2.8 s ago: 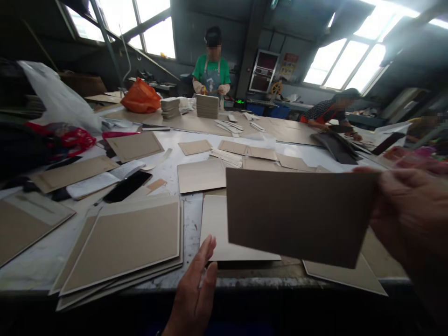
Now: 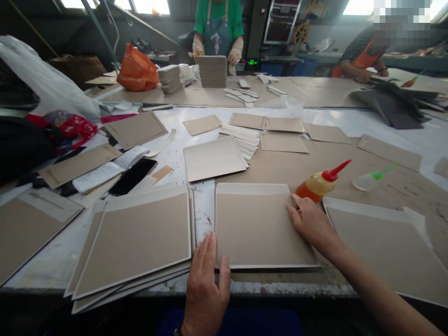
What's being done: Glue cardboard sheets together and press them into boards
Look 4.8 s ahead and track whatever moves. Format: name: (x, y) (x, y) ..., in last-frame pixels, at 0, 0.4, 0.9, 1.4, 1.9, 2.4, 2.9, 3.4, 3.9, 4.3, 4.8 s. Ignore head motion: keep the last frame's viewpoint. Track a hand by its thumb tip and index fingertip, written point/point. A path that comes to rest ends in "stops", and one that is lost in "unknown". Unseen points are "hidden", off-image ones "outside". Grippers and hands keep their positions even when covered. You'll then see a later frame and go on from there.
right hand: (289, 205)/(290, 195) (289, 206)/(290, 197) (289, 206)/(289, 197) (289, 207)/(289, 199) (289, 205)/(288, 202) (289, 206)/(289, 200) (288, 207)/(288, 202) (309, 227)/(298, 218) (300, 238)/(298, 222) (301, 238)/(299, 222) (306, 234)/(299, 220)

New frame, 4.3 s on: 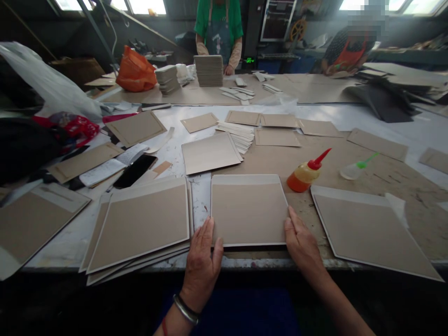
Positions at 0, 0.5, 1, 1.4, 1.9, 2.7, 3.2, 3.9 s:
right hand: (287, 219)/(287, 208) (291, 216)/(287, 205) (286, 219)/(286, 208) (287, 217)/(286, 208) (286, 217)/(287, 207) (284, 218)/(286, 208) (285, 220)/(286, 206) (297, 202)/(293, 189)

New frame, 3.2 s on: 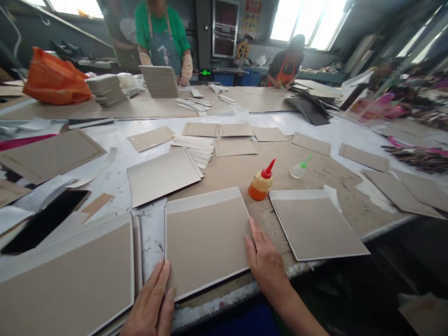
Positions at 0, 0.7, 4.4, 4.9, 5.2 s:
brown cardboard sheet: (207, 245) (211, 241) (58, 320) stops
brown cardboard sheet: (50, 156) (50, 156) hidden hidden outside
right hand: (248, 237)/(248, 220) (253, 219)/(251, 203) (212, 239)/(209, 239) (219, 253)/(215, 250) unknown

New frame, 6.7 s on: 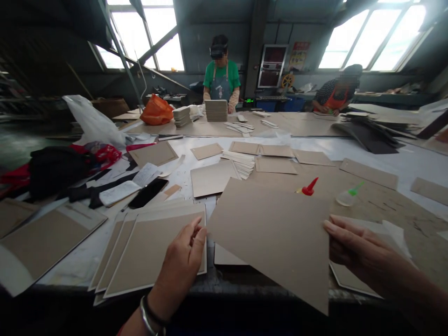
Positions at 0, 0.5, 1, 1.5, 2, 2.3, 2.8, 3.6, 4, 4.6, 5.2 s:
brown cardboard sheet: (273, 233) (255, 228) (251, 234) stops
left hand: (204, 229)/(204, 218) (218, 240)/(216, 246) (219, 248)/(217, 256) (219, 247)/(217, 255) (216, 247)/(216, 256) (216, 247)/(215, 257) (219, 248)/(215, 256) (217, 248)/(216, 256) (221, 250)/(224, 240) (229, 262)/(225, 241) (230, 261)/(226, 241)
right hand: (325, 225)/(336, 244) (287, 214)/(293, 225) (281, 220)/(285, 226) (281, 222)/(285, 226) stops

